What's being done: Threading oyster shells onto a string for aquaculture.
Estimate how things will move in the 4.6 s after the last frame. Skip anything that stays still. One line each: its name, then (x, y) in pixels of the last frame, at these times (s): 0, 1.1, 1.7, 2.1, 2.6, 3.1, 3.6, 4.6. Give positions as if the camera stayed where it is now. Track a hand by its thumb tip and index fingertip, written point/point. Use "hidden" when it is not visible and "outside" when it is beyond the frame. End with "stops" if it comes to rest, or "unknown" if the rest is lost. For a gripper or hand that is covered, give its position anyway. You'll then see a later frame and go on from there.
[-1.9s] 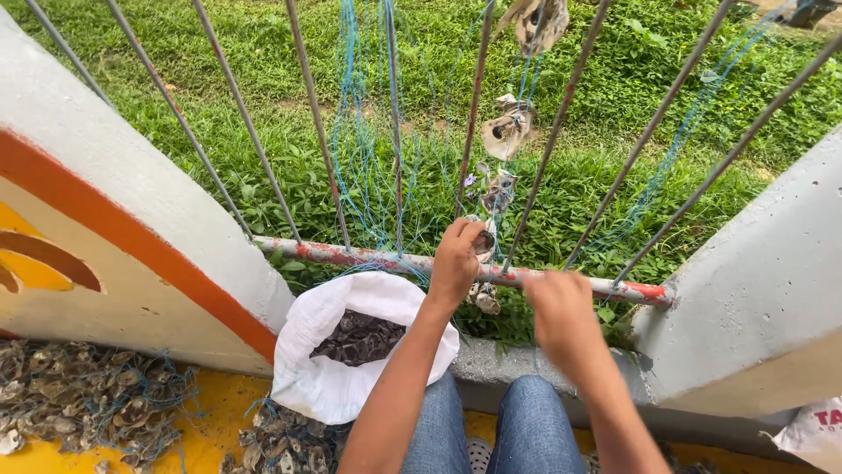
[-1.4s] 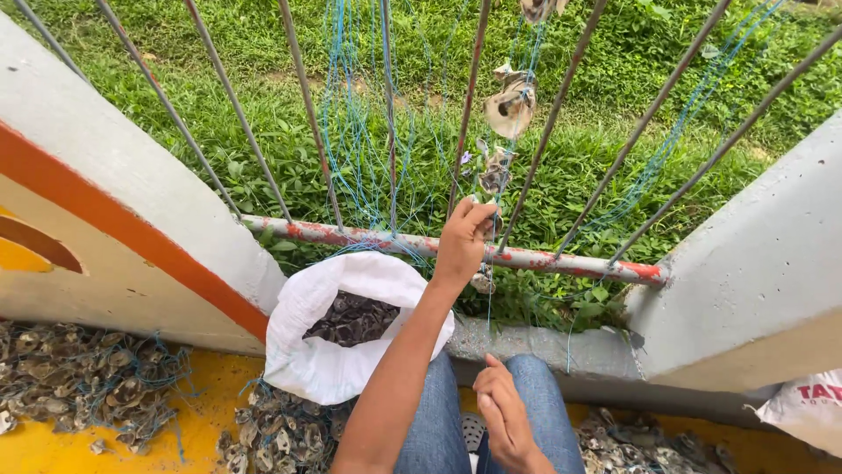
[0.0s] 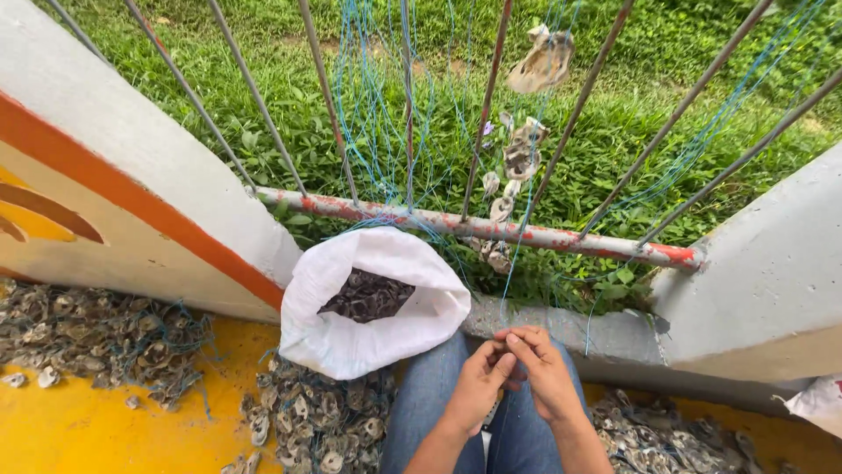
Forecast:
blue string with threaded shells: (510, 270) (543, 260) (541, 263) (567, 259) (554, 271) (536, 268) (537, 268) (511, 276)
small whitish oyster shell: hidden hidden (366, 283) (442, 321) (476, 337) (479, 347) (484, 358) (481, 375)
left hand: (514, 358)/(522, 350) (363, 278)/(354, 268) (370, 281)/(364, 279) (431, 330)/(433, 307) (478, 353)/(476, 323) (477, 359)/(479, 330) (480, 355)/(485, 339) (501, 374)/(492, 364)
right hand: (513, 341)/(501, 337) (531, 370)/(519, 360) (525, 364)/(512, 354) (516, 347)/(504, 340) (510, 341)/(502, 331) (504, 346)/(498, 339) (499, 350)/(493, 341) (503, 393)/(503, 383)

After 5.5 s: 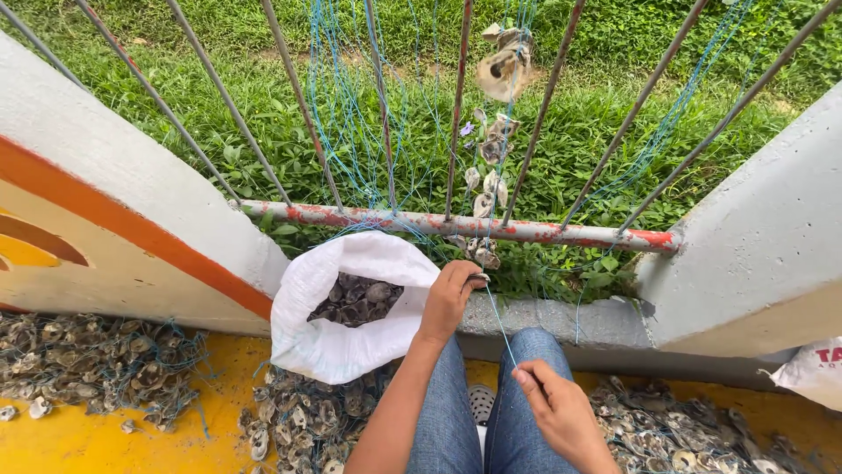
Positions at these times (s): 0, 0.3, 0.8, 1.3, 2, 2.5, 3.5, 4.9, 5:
blue string with threaded shells: (493, 300) (492, 304) (499, 283) (485, 260) (494, 283) (490, 307) (482, 290) (492, 288) (494, 292)
small whitish oyster shell: (479, 278) (482, 279) (472, 282) (470, 285) (474, 286) (480, 289) (471, 275) (486, 253) (486, 253)
left hand: (477, 282)/(476, 271) (476, 284)/(481, 269) (471, 280)/(476, 273) (476, 286)/(478, 279) (475, 287)/(479, 279) (480, 290)/(487, 279) (475, 267)/(474, 263) (463, 329)/(471, 347) (435, 320)/(444, 328)
right hand: (519, 375)/(520, 371) (513, 378)/(510, 373) (528, 312)/(529, 304) (492, 262)/(484, 264) (509, 335)/(504, 333) (485, 379)/(486, 370) (492, 358)/(490, 347) (483, 342)/(477, 330) (480, 339)/(478, 331)

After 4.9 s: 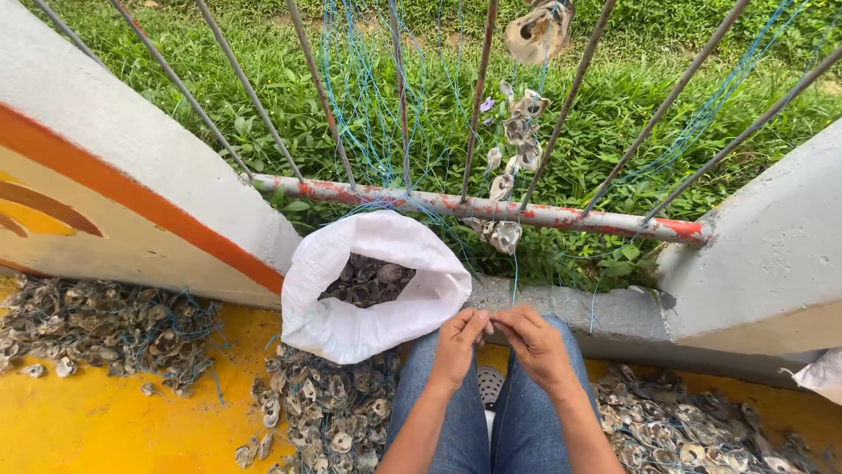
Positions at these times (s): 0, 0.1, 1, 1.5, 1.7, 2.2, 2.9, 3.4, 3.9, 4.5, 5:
blue string with threaded shells: (514, 274) (516, 277) (525, 270) (523, 268) (522, 269) (517, 271) (538, 274) (547, 278) (523, 272) (537, 268) (526, 271)
round pale oyster shell: hidden hidden hidden hidden (370, 245) (388, 261) (490, 321) (491, 327) (498, 324) (509, 326) (518, 326)
left hand: (482, 314)/(489, 332) (452, 303)/(461, 311) (378, 248)/(368, 235) (361, 239)/(360, 225) (360, 241)/(360, 234) (367, 246)/(383, 239) (462, 305)/(485, 299) (468, 315)/(495, 305) (491, 336)/(489, 327) (484, 318)/(487, 319) (509, 319)/(509, 304)
right hand: (502, 328)/(496, 316) (500, 326)/(498, 317) (502, 330)/(501, 325) (502, 329)/(500, 325) (502, 328)/(501, 323) (499, 329)/(497, 325) (519, 322)/(519, 311) (528, 332)/(530, 319) (517, 332)/(515, 317) (530, 322)/(523, 313) (534, 319)/(507, 298)

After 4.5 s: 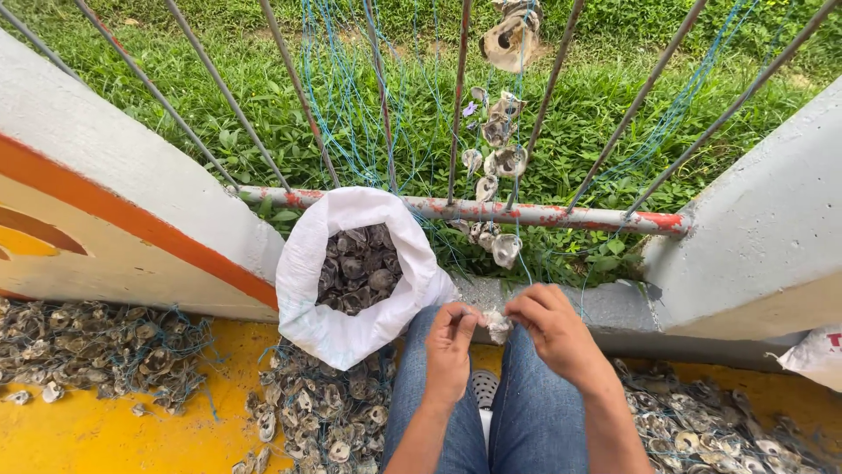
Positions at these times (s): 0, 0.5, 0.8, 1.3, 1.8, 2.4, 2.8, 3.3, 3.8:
blue string with threaded shells: (522, 266) (512, 269) (485, 270) (488, 272) (488, 275) (480, 274) (482, 276) (484, 276) (476, 274)
left hand: (474, 317)/(477, 318) (497, 316)/(497, 302) (499, 311)/(497, 312) (498, 313)/(498, 310) (499, 316)/(499, 315) (491, 319)/(489, 321) (493, 314)/(493, 315) (492, 317)/(496, 326) (482, 309)/(485, 316)
right hand: (518, 319)/(511, 310) (521, 316)/(494, 296) (514, 310)/(511, 294) (505, 330)/(504, 313) (509, 312)/(506, 309) (501, 337)/(503, 324) (504, 329)/(503, 316) (508, 333)/(504, 320) (507, 333)/(505, 329)

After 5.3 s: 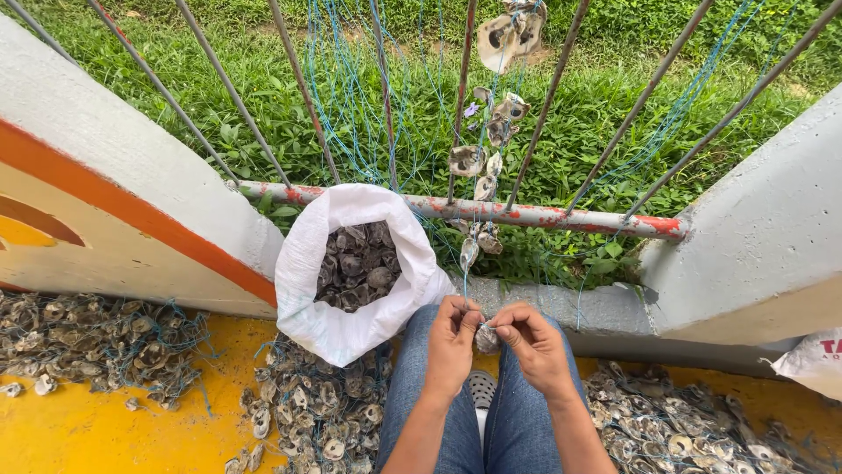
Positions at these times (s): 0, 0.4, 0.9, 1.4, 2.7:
blue string with threaded shells: (466, 279) (463, 281) (487, 282) (505, 286) (501, 285)

